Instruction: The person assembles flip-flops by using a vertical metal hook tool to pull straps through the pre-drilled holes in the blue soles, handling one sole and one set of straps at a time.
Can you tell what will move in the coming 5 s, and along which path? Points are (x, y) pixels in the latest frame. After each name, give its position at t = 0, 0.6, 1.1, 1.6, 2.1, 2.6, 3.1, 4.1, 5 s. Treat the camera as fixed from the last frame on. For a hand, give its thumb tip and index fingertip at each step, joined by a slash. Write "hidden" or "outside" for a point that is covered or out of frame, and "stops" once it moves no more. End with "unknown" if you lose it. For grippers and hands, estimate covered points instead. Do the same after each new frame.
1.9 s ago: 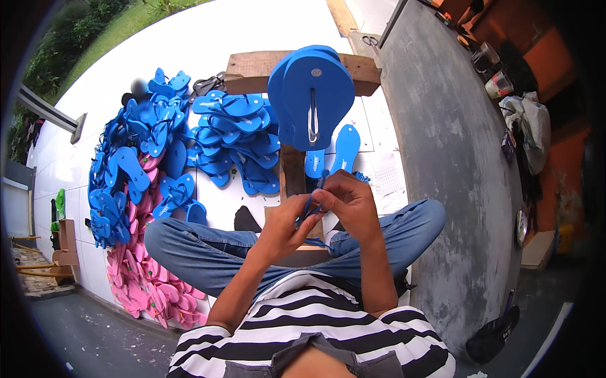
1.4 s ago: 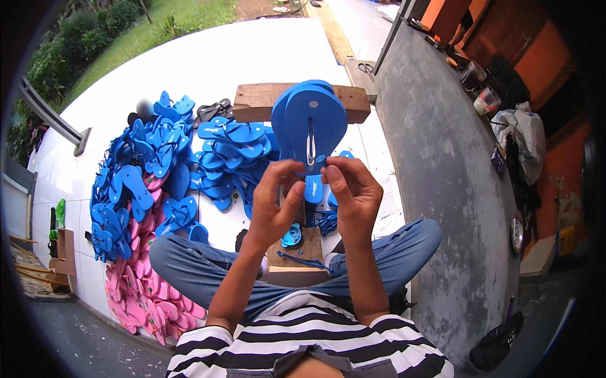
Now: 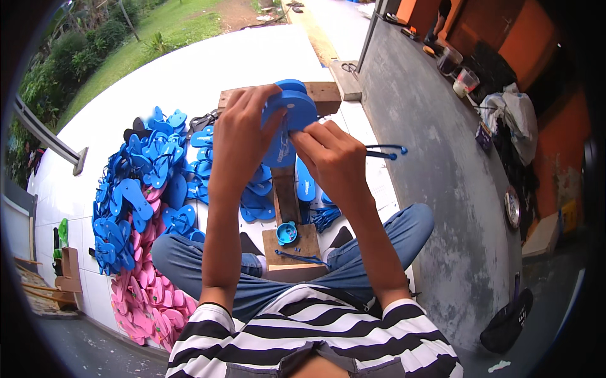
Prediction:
blue flip-flop sole: (284, 128) (285, 131) (292, 127) (306, 249) (288, 206) (288, 196) (323, 182) (307, 158) (302, 130)
blue flip-flop strap: (369, 151) (323, 157) (308, 223) (293, 290) (291, 248) (300, 243) (317, 217) (306, 181) (303, 194)
left hand: (279, 108)/(274, 90) (285, 123)/(280, 103) (286, 116)/(282, 104) (291, 236)/(286, 220) (286, 205)/(280, 186) (291, 204)/(285, 188) (271, 211)/(271, 191) (285, 162)/(270, 143) (281, 129)/(271, 126)
right hand: (303, 146)/(301, 140) (296, 150)/(299, 140) (297, 121)/(302, 105) (304, 226)/(316, 208) (299, 214)/(291, 229) (289, 213)/(286, 216) (323, 185)/(326, 171) (308, 171)/(330, 125) (301, 140)/(324, 103)

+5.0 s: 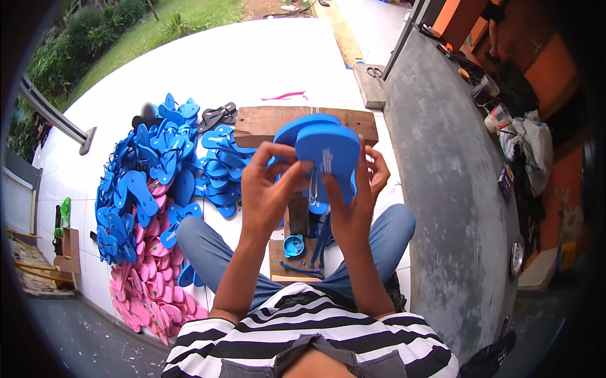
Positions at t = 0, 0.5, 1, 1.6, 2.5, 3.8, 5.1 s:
blue flip-flop sole: (329, 165) (324, 147) (324, 147) (324, 147) (313, 151) (327, 163) (312, 237)
blue flip-flop strap: (321, 238) (329, 192) (316, 210) (312, 238) (316, 231) (317, 233) (306, 298)
left hand: (306, 164)/(295, 158) (313, 205)/(311, 198) (279, 229)/(278, 224) (319, 218)/(318, 214) (308, 131)/(304, 107) (312, 145)/(327, 138) (301, 229)/(299, 227)
right hand: (325, 176)/(357, 139) (322, 197)/(349, 185) (344, 234)/(342, 231) (331, 215)/(314, 201) (320, 200)/(325, 197) (319, 164)/(322, 129) (310, 232)/(327, 212)

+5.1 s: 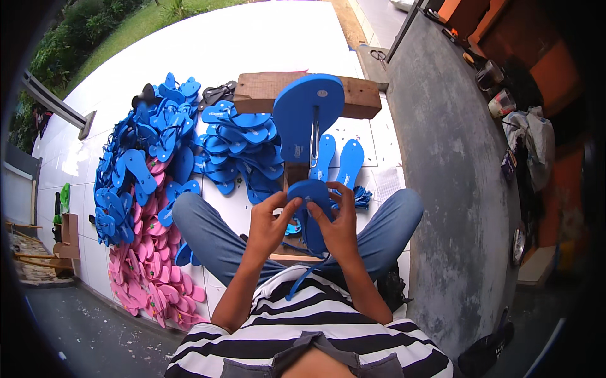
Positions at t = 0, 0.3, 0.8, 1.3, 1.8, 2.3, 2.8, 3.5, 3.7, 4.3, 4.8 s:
blue flip-flop sole: (312, 210) (307, 221) (315, 250) (284, 193) (284, 200) (299, 176) (304, 121) (304, 121) (304, 121) (306, 119) (307, 117)
blue flip-flop strap: (305, 274) (289, 243) (302, 266) (316, 289) (277, 235) (313, 202) (289, 195) (315, 175) (289, 146) (303, 154) (307, 140)
left hand: (301, 200)/(298, 200) (292, 223)/(290, 205) (305, 266)/(292, 255) (273, 192)/(264, 182) (292, 208)/(267, 184) (313, 179)/(283, 159) (281, 173)/(280, 165) (332, 197)/(332, 189) (281, 164)/(270, 148) (306, 110)/(290, 86) (303, 102)/(288, 87)
right hand: (310, 204)/(328, 184) (298, 226)/(308, 203) (298, 257)/(312, 235) (277, 229)/(290, 228) (306, 204)/(312, 183) (320, 178)/(329, 174) (297, 182)/(305, 176) (339, 176)/(335, 170) (335, 158)/(321, 182) (324, 154)/(315, 174) (324, 133)/(320, 153)

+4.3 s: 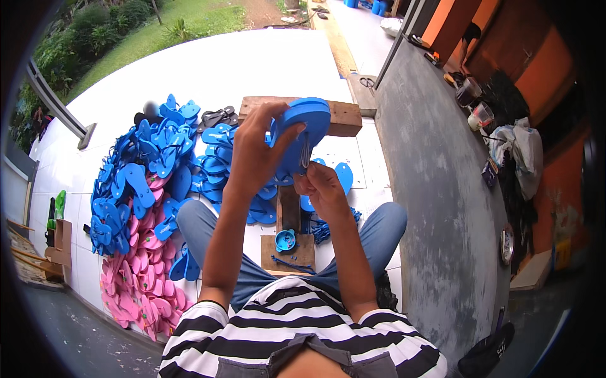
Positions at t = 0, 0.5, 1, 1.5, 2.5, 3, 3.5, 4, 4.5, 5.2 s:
blue flip-flop sole: (298, 137) (300, 138) (297, 151) (299, 290) (268, 236) (291, 218) (327, 214) (335, 199) stops
blue flip-flop strap: (295, 170) (301, 173) (303, 174) (293, 205) (282, 239) (301, 218) (333, 214) (335, 198) (335, 198) hidden
blue flip-flop strap: (293, 266) (293, 266) (293, 266) (293, 266) (293, 266) (293, 266) (306, 266) (310, 261) (315, 239) (321, 181)
blue flip-flop sole: (313, 102) (313, 102) (313, 102) (313, 102) (313, 102) (313, 102) (313, 102) (313, 102) (313, 102) (300, 134)
left hand: (299, 129)/(286, 108) (297, 122)/(284, 109) (293, 136)/(288, 124) (305, 285)/(285, 267) (251, 225)/(245, 220) (262, 232)/(264, 231) (306, 261)/(305, 251) (298, 264)/(298, 259) (316, 233)/(317, 229) (288, 111)/(285, 100)
right hand: (314, 166)/(306, 186) (314, 150)/(310, 168) (317, 139)/(303, 129) (297, 268)/(310, 242) (281, 245)/(281, 221) (329, 212)/(325, 211) (359, 198)/(363, 195) (360, 183)/(364, 181) (319, 207)/(311, 202) (311, 182)/(316, 172)

